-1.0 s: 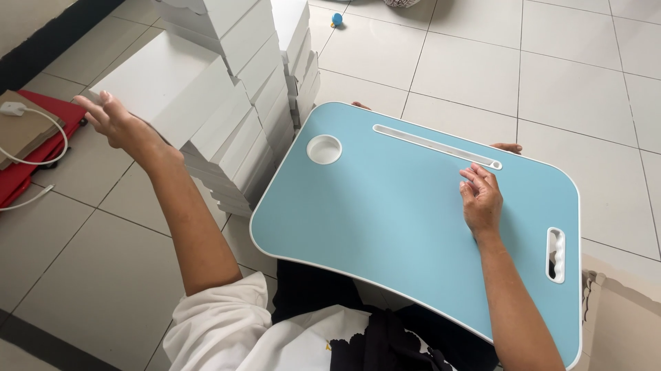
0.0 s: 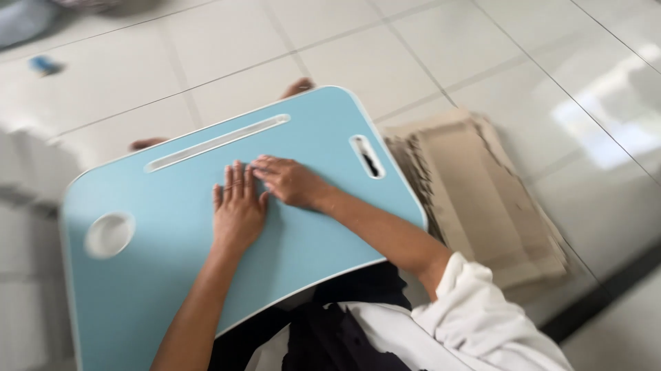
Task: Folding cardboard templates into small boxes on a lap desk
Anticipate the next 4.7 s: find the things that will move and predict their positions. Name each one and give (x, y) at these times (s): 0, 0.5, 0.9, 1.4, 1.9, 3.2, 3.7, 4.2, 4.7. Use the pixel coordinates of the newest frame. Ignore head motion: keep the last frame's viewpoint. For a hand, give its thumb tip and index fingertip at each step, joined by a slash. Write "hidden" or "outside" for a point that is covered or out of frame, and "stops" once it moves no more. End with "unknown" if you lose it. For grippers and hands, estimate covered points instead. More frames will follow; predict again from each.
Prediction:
brown and white cardboard box template: (475, 194) (475, 194) (464, 175) (462, 165) (429, 106) (202, 218) (202, 221) (208, 216) (208, 214)
left hand: (268, 195)/(248, 169) (329, 182)/(317, 152) (324, 177)/(312, 149) (315, 179)/(304, 150) (313, 184)/(304, 144) (209, 328)/(208, 301) (184, 309)/(185, 268) (247, 318)/(209, 280) (255, 313)/(205, 272)
right hand: (266, 182)/(254, 172) (444, 146)/(453, 143) (413, 155)/(431, 145) (442, 135)/(443, 141) (437, 76)/(437, 85) (269, 293)/(252, 271) (269, 247)/(252, 231) (274, 302)/(264, 240) (268, 298)/(254, 240)

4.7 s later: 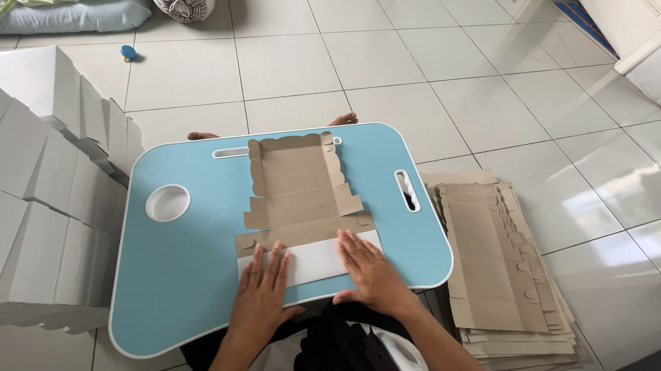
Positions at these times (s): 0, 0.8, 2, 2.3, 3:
brown and white cardboard box template: (303, 206) (304, 226) (296, 200) stops
left hand: (303, 310)/(285, 254) (265, 317)/(269, 289) (305, 228)/(312, 204) (315, 225)/(319, 200) (272, 196)/(258, 174)
right hand: (333, 295)/(339, 239) (372, 288)/(361, 269) (340, 186)/(337, 166) (318, 180)/(307, 171) (311, 156)/(312, 144)

